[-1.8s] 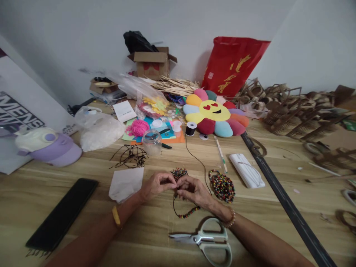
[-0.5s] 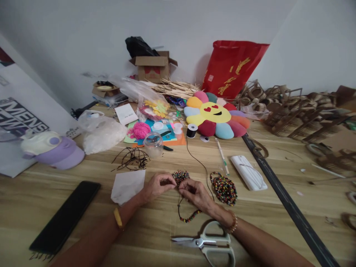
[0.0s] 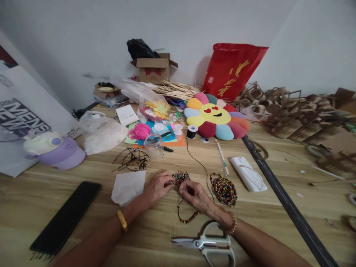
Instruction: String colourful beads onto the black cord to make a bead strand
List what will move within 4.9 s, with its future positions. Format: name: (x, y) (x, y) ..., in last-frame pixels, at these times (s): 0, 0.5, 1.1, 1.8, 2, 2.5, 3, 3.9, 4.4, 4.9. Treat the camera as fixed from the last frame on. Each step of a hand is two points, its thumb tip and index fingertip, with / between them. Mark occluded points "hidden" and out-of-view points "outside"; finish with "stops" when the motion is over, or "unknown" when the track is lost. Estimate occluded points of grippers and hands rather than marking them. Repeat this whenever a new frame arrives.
left hand: (172, 185)/(176, 185) (174, 184)/(175, 184) (177, 191)/(175, 188) (178, 191)/(175, 189) (177, 192)/(175, 190) (178, 195)/(175, 194) (177, 192)/(176, 189) (174, 186)/(176, 184) (174, 185)/(177, 187) (177, 191)/(175, 188)

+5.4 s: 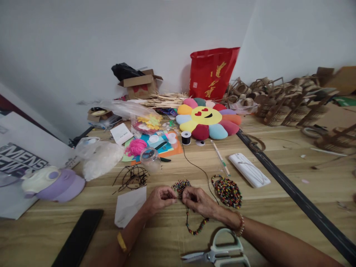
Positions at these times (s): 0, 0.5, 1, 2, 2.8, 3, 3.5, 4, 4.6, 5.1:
right hand: (183, 202)/(186, 204) (183, 203)/(186, 204) (184, 203)/(186, 204) (184, 203)/(185, 204) (181, 204)/(182, 204) (181, 203)/(182, 206) (181, 205)/(182, 208) (180, 204)/(184, 209) (180, 204)/(184, 209) (178, 210)/(181, 206)

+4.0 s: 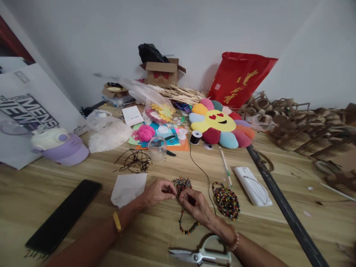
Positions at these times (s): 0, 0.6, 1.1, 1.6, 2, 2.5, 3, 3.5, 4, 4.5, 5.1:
left hand: (176, 199)/(176, 197) (177, 201)/(176, 197) (178, 201)/(176, 199) (179, 196)/(176, 196) (181, 198)/(179, 198) (179, 197)/(179, 198) (179, 200)/(180, 200) (179, 198)/(182, 201) (179, 195)/(178, 193) stops
right hand: (180, 199)/(182, 205) (180, 199)/(182, 205) (177, 204)/(180, 201) (184, 201)/(189, 211) (178, 202)/(181, 200) (181, 199)/(181, 201) (183, 194)/(185, 196) (184, 193)/(185, 196) (184, 194)/(185, 198) stops

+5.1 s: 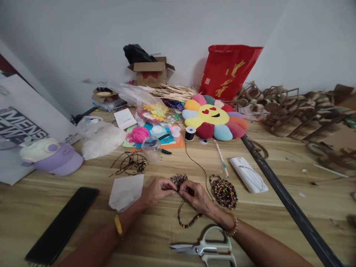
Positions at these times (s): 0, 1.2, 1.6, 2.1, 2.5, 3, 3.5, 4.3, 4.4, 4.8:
left hand: (176, 193)/(177, 192) (177, 194)/(176, 195) (177, 194)/(176, 194) (177, 194)/(175, 194) (172, 183)/(171, 186) (169, 180)/(172, 179) (169, 186)/(171, 187) (174, 193)/(174, 191) stops
right hand: (181, 193)/(182, 196) (179, 199)/(179, 200) (177, 200)/(179, 197) (178, 196)/(179, 198) stops

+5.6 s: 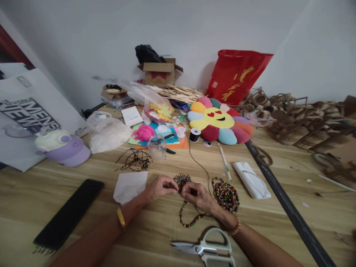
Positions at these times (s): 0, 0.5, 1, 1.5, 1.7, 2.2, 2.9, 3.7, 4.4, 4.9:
left hand: (178, 193)/(178, 192) (179, 195)/(179, 193) (180, 194)/(179, 195) (179, 190)/(177, 190) (179, 191)/(177, 191) (182, 193)/(181, 194) (178, 188)/(181, 189) (179, 189)/(180, 174) (179, 188)/(183, 175) (188, 199)/(185, 205)
right hand: (182, 195)/(184, 197) (180, 195)/(183, 196) (180, 196)/(182, 196) (182, 196)/(184, 198) (181, 196)/(181, 193) (180, 196)/(182, 197) (188, 214)/(189, 213) (184, 207)/(184, 212) (189, 197)/(190, 201) (190, 195)/(191, 198)

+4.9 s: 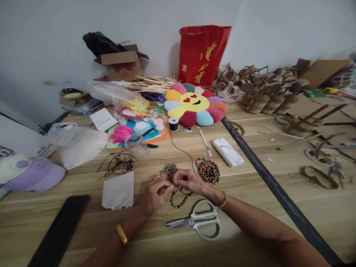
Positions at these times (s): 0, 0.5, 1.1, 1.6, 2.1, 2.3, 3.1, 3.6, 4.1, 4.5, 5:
left hand: (173, 186)/(171, 192) (230, 213)/(240, 199) (201, 204)/(205, 189) (165, 169)/(170, 168) (167, 175)/(168, 181) (167, 178)/(169, 179) (169, 180)/(170, 183) (169, 180)/(170, 184) (167, 179)/(169, 181) (167, 182)/(170, 184) (168, 182)/(171, 183)
right hand: (172, 182)/(175, 184) (163, 181)/(162, 184) (182, 189)/(190, 178) (174, 178)/(175, 181) (174, 179)/(176, 181) (174, 179)/(176, 180) (171, 183)/(173, 181) (170, 183)/(173, 183) (172, 179)/(175, 182) stops

